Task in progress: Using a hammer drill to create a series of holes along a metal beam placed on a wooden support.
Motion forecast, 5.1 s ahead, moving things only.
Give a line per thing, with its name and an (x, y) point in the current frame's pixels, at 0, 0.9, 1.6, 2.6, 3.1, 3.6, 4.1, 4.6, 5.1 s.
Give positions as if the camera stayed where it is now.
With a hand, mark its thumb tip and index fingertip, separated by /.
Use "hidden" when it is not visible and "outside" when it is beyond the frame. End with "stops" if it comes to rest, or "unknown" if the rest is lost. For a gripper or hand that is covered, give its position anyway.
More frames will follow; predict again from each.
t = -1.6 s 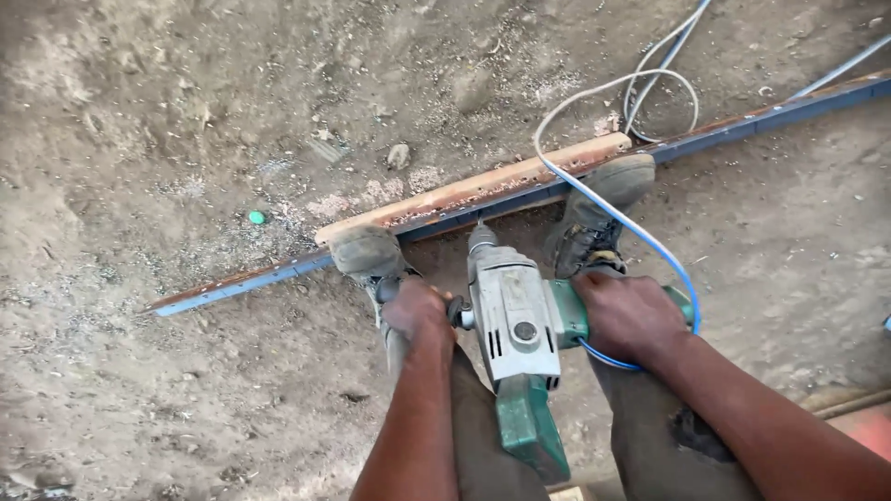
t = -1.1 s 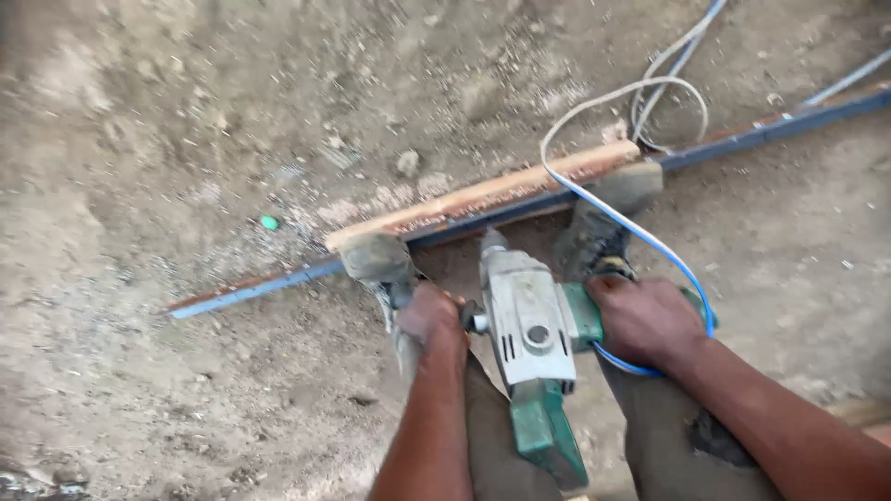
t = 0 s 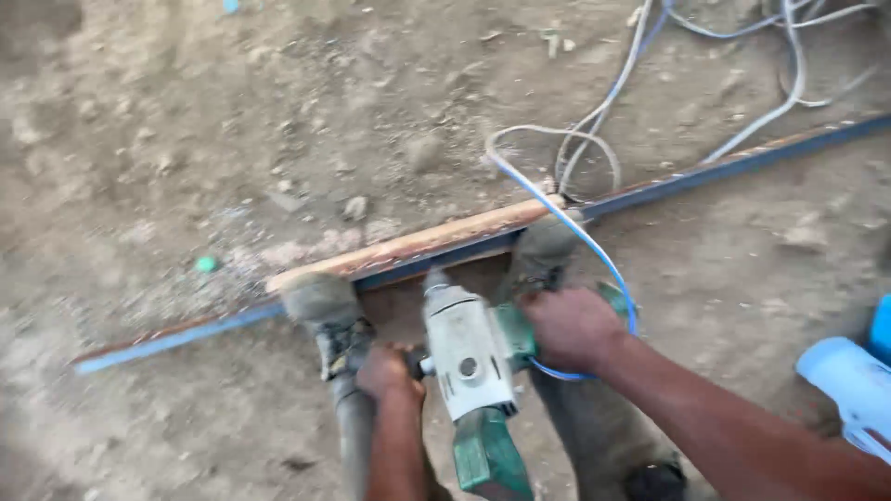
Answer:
grey and green corded hammer drill: (468, 365) (538, 361) (560, 351) (545, 355) (549, 357) (549, 352) (550, 347) (545, 343) (534, 342)
left hand: (425, 374)/(427, 361) (450, 308)/(453, 303) (465, 306)/(458, 305) (452, 316)/(460, 321) (445, 308)/(449, 313) (438, 314)/(429, 321) (446, 312)/(441, 318) (448, 307)/(451, 312) (447, 320)/(442, 327)
right hand: (563, 343)/(556, 332) (614, 371)/(598, 347) (623, 347)/(612, 334) (621, 347)/(617, 333) (606, 350)/(610, 327) (607, 344)/(612, 319) stops

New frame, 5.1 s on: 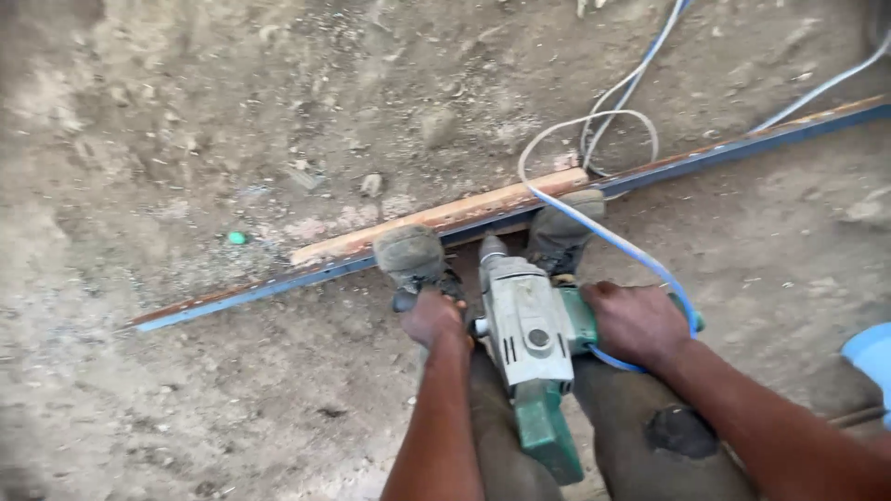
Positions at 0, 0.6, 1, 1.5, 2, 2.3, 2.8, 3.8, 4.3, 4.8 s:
grey and green corded hammer drill: (529, 334) (527, 317) (527, 325) (514, 342) (509, 419) (477, 471) (534, 425) (612, 338) (616, 325) (599, 335)
left hand: (447, 308)/(442, 313) (464, 308)/(453, 311) (439, 283)/(432, 289) (466, 327)/(467, 318) (412, 361)/(407, 372) (379, 387)/(378, 400) (441, 355)/(440, 369) (522, 281)/(519, 292) (524, 268)/(524, 281) (510, 279)/(514, 289)
right hand: (602, 335)/(610, 315) (609, 307)/(601, 291) (596, 327)/(597, 306) (606, 301)/(606, 304) (592, 420)/(595, 402) (576, 496)/(561, 463) (629, 446)/(610, 410) (685, 345)/(657, 322) (690, 326)/(666, 295) (673, 336)/(663, 312)

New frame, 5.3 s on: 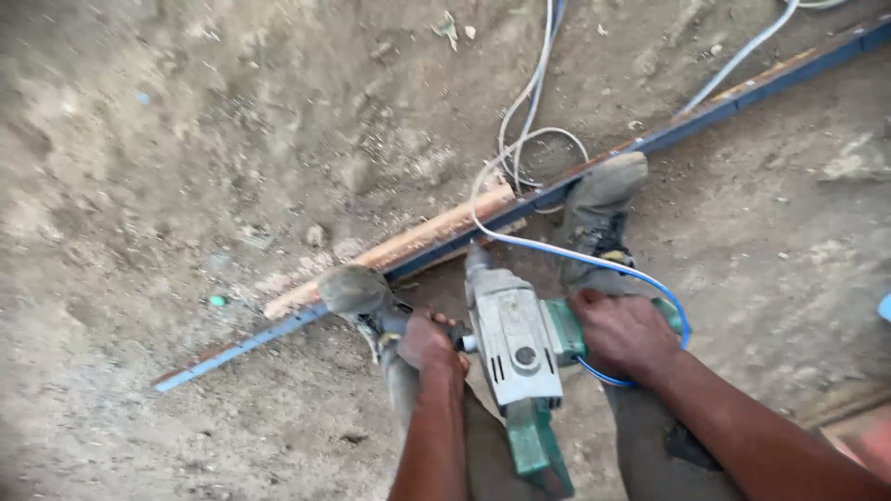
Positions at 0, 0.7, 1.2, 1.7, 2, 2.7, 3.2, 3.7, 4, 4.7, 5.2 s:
grey and green corded hammer drill: (517, 348) (511, 339) (525, 342) (502, 334) (523, 338) (563, 353) (584, 337) (599, 328) (590, 330) (575, 340) (578, 332)
left hand: (431, 315)/(438, 322) (428, 309)/(436, 313) (431, 308)/(436, 309) (441, 313)/(442, 314) (445, 309)/(446, 313) (474, 318)/(469, 318) (488, 301)/(487, 303) (494, 297)/(504, 305) (486, 297)/(490, 304) (472, 302)/(472, 314) (469, 298)/(479, 304)
right hand: (597, 332)/(586, 316) (588, 322)/(583, 315) (587, 323)/(581, 319) (585, 311)/(582, 305) (597, 315)/(592, 311) (653, 341)/(634, 322) (651, 328)/(642, 311) (671, 309)/(646, 290) (679, 313)/(654, 292) (648, 314)/(637, 286) (646, 303)/(643, 286)

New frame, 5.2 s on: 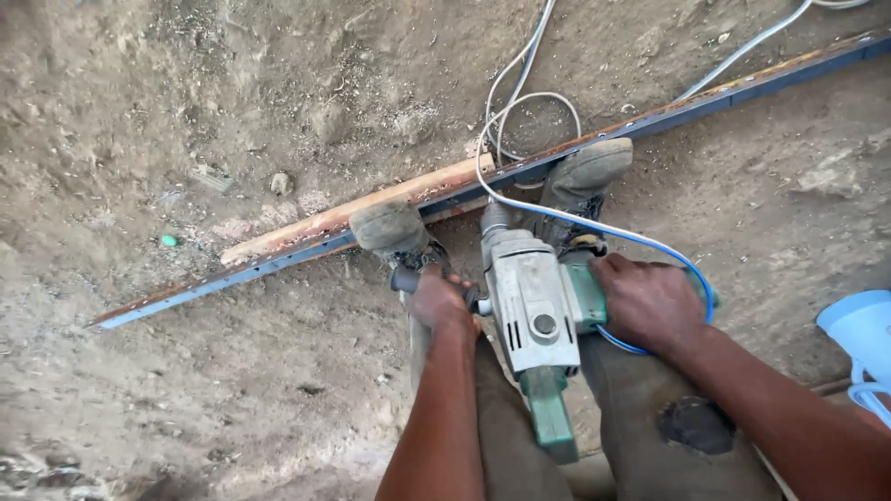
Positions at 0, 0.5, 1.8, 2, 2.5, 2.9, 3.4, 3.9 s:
grey and green corded hammer drill: (533, 316) (533, 310) (526, 307) (527, 304) (531, 305) (519, 283) (556, 361) (584, 389)
left hand: (431, 269)/(440, 277) (436, 262)/(440, 271) (441, 288)/(452, 290) (445, 285)/(455, 288) (447, 268)/(457, 278) (438, 255)/(444, 263) (459, 295)/(452, 308) (460, 379)/(456, 397)
right hand: (602, 296)/(602, 279) (607, 297)/(604, 277) (604, 294)/(605, 277) (607, 294)/(606, 279) (607, 294)/(604, 272) (600, 264)/(599, 252) (646, 356)/(620, 316) (655, 360)/(591, 299)

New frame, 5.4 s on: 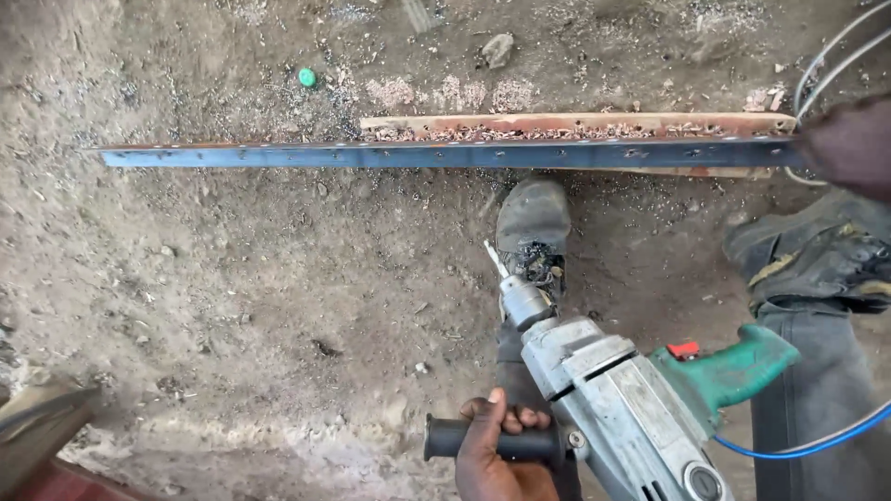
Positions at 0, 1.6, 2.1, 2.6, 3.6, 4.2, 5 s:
grey and green corded hammer drill: (629, 413) (631, 420) (622, 427) (606, 423) (623, 413) (653, 390) (871, 379)
long blue-grey metal beam with holes: hidden hidden (455, 146) (449, 153) (412, 148) (420, 159) (420, 159)
left hand: (492, 392)/(484, 415) (512, 396)/(501, 422) (513, 400)/(503, 426) (505, 398)/(496, 425) (517, 391)/(509, 420) (516, 364)/(506, 386) (735, 248)/(719, 258)

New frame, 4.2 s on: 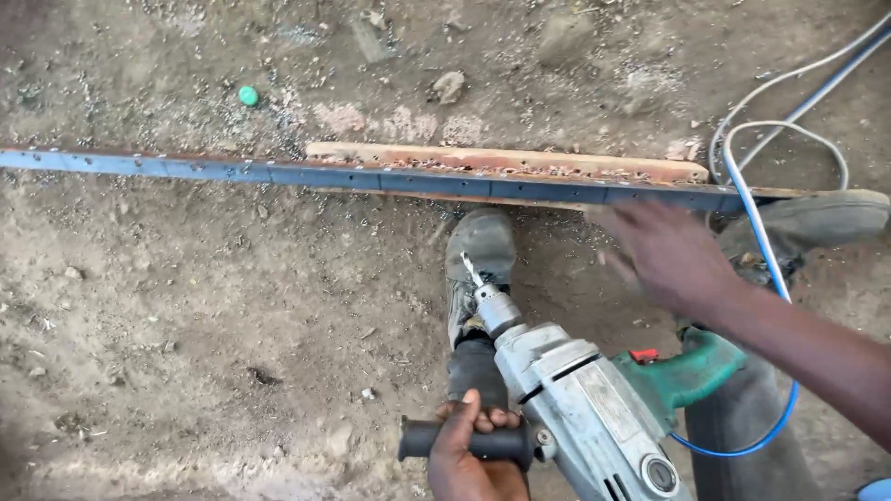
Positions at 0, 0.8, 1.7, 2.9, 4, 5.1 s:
grey and green corded hammer drill: (599, 415) (776, 395) (816, 371) (849, 351) stops
left hand: (472, 392)/(461, 415) (667, 280)/(654, 289) (724, 244)/(736, 254) (736, 226)/(747, 238) (683, 250)/(705, 272) (689, 256)/(716, 275)
right hand: (599, 252)/(593, 219) (864, 404)/(821, 356) (859, 401)/(841, 338) outside/(882, 346) outside outside

